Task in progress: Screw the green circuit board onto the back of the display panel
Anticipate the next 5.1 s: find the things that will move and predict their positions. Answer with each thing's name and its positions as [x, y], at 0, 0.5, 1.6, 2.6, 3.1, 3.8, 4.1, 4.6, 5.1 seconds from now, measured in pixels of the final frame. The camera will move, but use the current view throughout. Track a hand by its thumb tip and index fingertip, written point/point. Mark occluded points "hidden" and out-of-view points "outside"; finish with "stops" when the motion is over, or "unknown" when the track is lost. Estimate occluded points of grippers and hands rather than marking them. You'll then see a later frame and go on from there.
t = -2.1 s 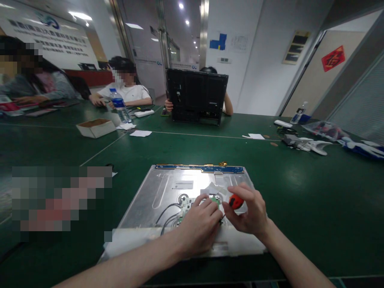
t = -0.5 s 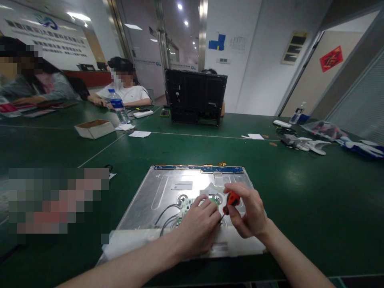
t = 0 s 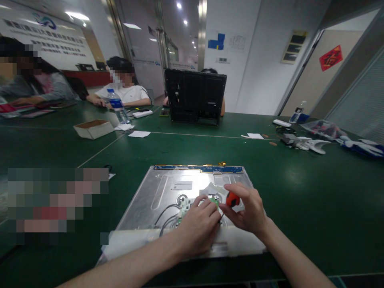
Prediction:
right hand: [223, 204]/[223, 189] [226, 200]/[227, 189] [226, 201]/[225, 188] [228, 206]/[224, 187] [223, 204]/[222, 190] [226, 206]/[221, 188] [228, 203]/[224, 189] [231, 204]/[223, 188] [231, 206]/[223, 186]

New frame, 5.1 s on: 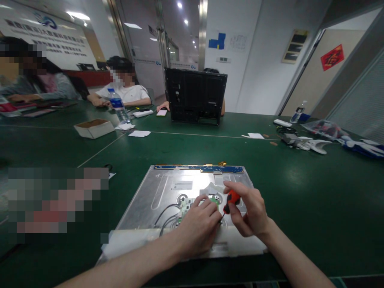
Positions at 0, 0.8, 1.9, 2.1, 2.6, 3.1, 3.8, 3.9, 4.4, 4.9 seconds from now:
right hand: [232, 206]/[223, 186] [223, 204]/[223, 189] [220, 204]/[221, 187] [223, 203]/[227, 185] [229, 201]/[224, 189] [226, 201]/[225, 192] [232, 202]/[226, 191] [233, 203]/[226, 189] [229, 200]/[224, 185] [224, 202]/[222, 190]

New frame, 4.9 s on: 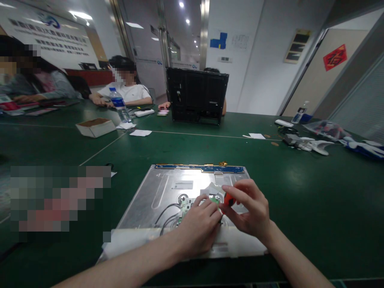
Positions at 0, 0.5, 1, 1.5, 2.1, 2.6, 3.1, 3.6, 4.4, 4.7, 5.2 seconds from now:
right hand: [225, 202]/[223, 190] [224, 204]/[228, 192] [233, 205]/[226, 193] [231, 207]/[231, 192] [227, 202]/[225, 192] [229, 203]/[233, 191] [234, 205]/[232, 194] [227, 205]/[223, 194] [236, 202]/[229, 191] [228, 205]/[234, 192] [228, 210]/[225, 194]

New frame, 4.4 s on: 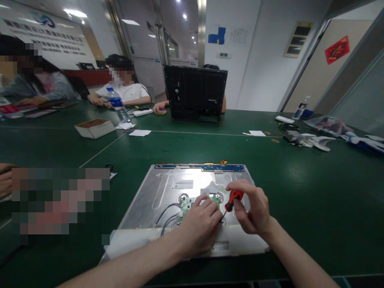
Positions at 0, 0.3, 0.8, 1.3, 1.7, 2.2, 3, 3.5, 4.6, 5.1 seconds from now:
red-handled screwdriver: [233, 198] [235, 202] [228, 203] [231, 200] [228, 198] [228, 199] [226, 196] [224, 197] [227, 197] [229, 199]
right hand: [236, 202]/[228, 191] [228, 205]/[233, 193] [228, 210]/[225, 194] [225, 206]/[225, 190] [227, 207]/[227, 188] [230, 203]/[226, 188] [228, 200]/[222, 185] [220, 203]/[219, 184] [225, 201]/[223, 184] [223, 204]/[222, 188]

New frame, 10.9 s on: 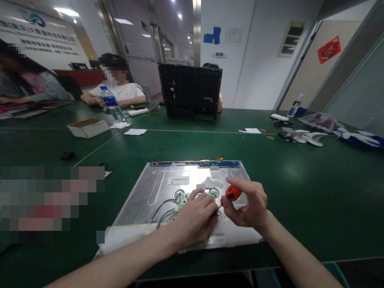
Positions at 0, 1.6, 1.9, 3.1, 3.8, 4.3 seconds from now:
red-handled screwdriver: [230, 195] [248, 197] [249, 195] [291, 188] hidden hidden
silver display panel with green circuit board: [184, 202] [187, 202] [190, 201] [266, 195] [287, 190] [299, 188]
right hand: [226, 198]/[226, 181] [244, 195]/[244, 197] [247, 193]/[247, 196] [283, 186]/[281, 188] unknown

